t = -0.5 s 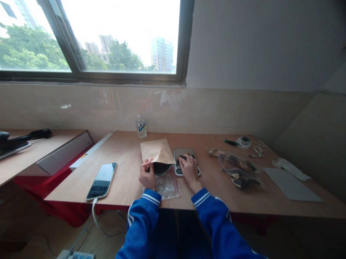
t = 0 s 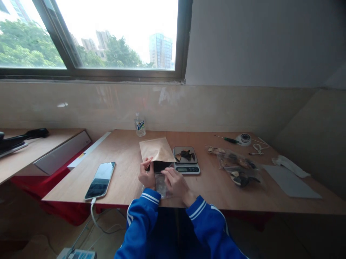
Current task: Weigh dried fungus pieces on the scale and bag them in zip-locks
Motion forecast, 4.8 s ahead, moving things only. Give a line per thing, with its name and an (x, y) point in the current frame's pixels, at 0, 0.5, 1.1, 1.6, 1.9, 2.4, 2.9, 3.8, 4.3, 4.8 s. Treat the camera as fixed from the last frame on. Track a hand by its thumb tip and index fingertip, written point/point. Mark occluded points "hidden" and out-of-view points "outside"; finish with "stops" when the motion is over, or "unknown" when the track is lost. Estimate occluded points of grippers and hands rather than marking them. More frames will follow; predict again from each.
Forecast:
long dark dried fungus strip: hidden hidden hidden hidden hidden hidden hidden hidden (160, 169) (189, 166)
right hand: (168, 177)/(161, 173) (157, 161)/(152, 159) (183, 176)/(182, 169) (200, 169)/(195, 165) (199, 172)/(193, 170) (156, 165)/(152, 161) unknown

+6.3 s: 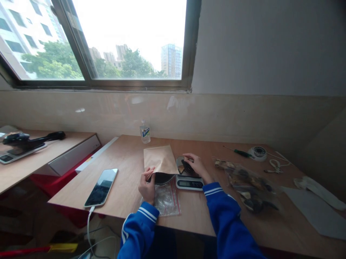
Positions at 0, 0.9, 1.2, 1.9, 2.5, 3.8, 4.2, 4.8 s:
small brown dried fungus strip: hidden (206, 167) (206, 167) (205, 168) (203, 168) (216, 171) stops
right hand: (185, 159)/(183, 155) (204, 166)/(202, 165) (205, 167)/(202, 164) (207, 161)/(202, 160) (203, 166)/(201, 162) unknown

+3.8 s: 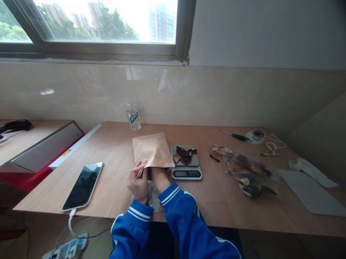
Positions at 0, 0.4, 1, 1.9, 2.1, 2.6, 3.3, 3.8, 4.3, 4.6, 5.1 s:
brown kraft paper pouch: (152, 151) (153, 151) (152, 152) (152, 150) (147, 149) (144, 150) stops
left hand: (147, 167)/(144, 166) (147, 167)/(145, 166) (147, 167)/(144, 166) (147, 166)/(144, 165) (138, 166)/(136, 163) (148, 170)/(153, 162) (165, 169)/(170, 161) (144, 169)/(142, 157) stops

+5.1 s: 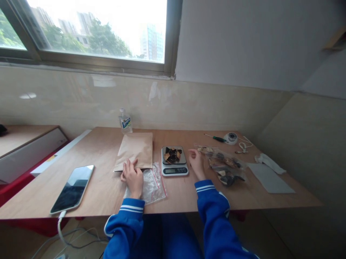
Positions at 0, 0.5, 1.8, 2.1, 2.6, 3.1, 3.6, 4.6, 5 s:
clear zip-lock bag with red seal: (151, 185) (151, 185) (151, 185) (151, 185) (149, 186) (147, 182) (171, 163) (158, 168) (160, 166)
left hand: (136, 169)/(137, 160) (137, 168)/(137, 161) (149, 174)/(153, 176) (151, 176)/(151, 174) (153, 176)/(150, 181) (155, 179)/(154, 187) (170, 170)/(172, 165) (152, 173)/(158, 170) (157, 171)/(160, 167)
right hand: (192, 156)/(189, 151) (187, 156)/(189, 150) (195, 161)/(192, 163) (195, 162)/(191, 163) (193, 165)/(189, 165) (158, 183)/(153, 183) (171, 173)/(173, 176) (179, 157)/(178, 153) (181, 156)/(181, 154)

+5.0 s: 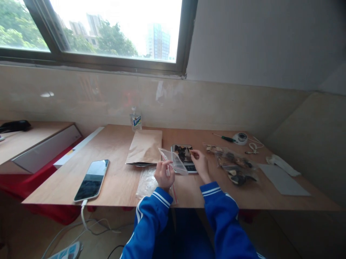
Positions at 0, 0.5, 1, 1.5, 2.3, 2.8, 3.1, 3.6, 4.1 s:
thin dark dried fungus slice: (191, 153) (175, 152) (177, 160) hidden hidden hidden hidden hidden hidden
handful of dried fungus pieces: (182, 153) (182, 153) (182, 153) (182, 153) (185, 152) (190, 147) (178, 155) (173, 163) (173, 167)
left hand: (170, 168)/(172, 164) (174, 169)/(177, 167) (177, 173)/(179, 170) (171, 170)/(172, 168) (168, 169)/(169, 167) (170, 168)/(171, 167) (171, 168)/(172, 166) (170, 170)/(170, 168) (166, 169)/(167, 167)
right hand: (192, 155)/(191, 152) (179, 156)/(179, 151) (178, 164)/(180, 159) (184, 150)/(185, 144) (186, 151)/(185, 149) (192, 147)/(189, 146) (183, 154)/(178, 154) (169, 154)/(166, 149) (188, 148)/(185, 146)

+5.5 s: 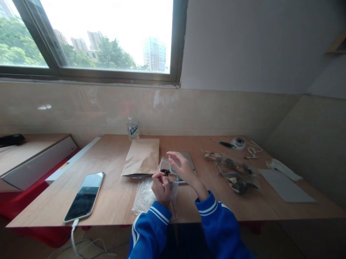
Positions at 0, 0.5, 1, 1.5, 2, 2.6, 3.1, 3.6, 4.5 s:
clear zip-lock bag with red seal: (169, 177) (178, 169) (188, 180) (189, 187) (188, 186) (189, 185) (186, 192) (183, 188) (187, 192)
handful of dried fungus pieces: (168, 176) (178, 174) (188, 183) (187, 189) (186, 188) (187, 187) (186, 193) (182, 188) (186, 192)
left hand: (163, 177)/(163, 175) (167, 175)/(160, 166) (174, 169)/(175, 169) (177, 178)/(176, 171) (174, 177)/(174, 177) (175, 178)/(175, 177) (177, 180)/(177, 180) stops
right hand: (171, 159)/(167, 154) (191, 165)/(184, 168) (206, 170)/(199, 171) (205, 175)/(201, 176) (207, 175)/(201, 174) (207, 179)/(206, 174) (181, 178)/(181, 180) (179, 180)/(179, 180) (185, 177)/(184, 180)

